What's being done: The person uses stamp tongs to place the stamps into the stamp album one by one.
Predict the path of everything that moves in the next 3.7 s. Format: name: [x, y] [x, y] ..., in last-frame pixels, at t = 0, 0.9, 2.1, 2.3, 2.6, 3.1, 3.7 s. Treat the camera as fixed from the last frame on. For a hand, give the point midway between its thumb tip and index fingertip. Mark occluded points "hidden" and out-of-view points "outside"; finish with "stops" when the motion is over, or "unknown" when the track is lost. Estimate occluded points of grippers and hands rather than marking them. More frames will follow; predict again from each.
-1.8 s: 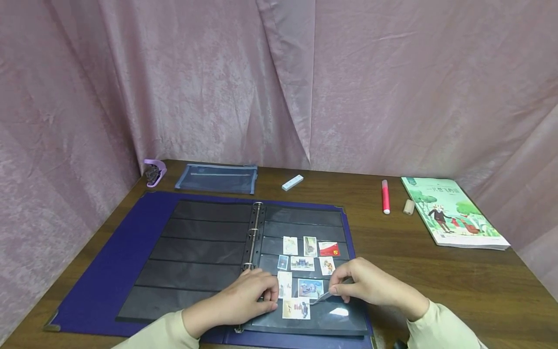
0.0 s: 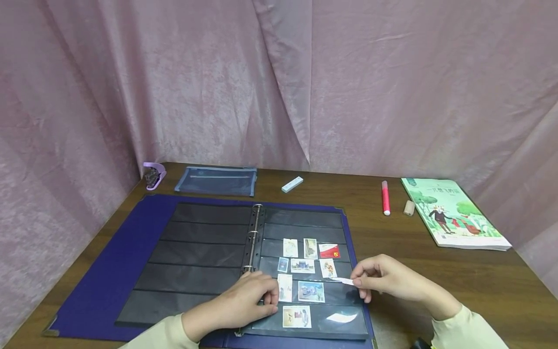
silver stamp tongs: [349, 282] [382, 269] [421, 268] [424, 267] [424, 271] stops
right hand: [352, 283] [376, 268] [412, 261] [414, 262] [415, 266] stops

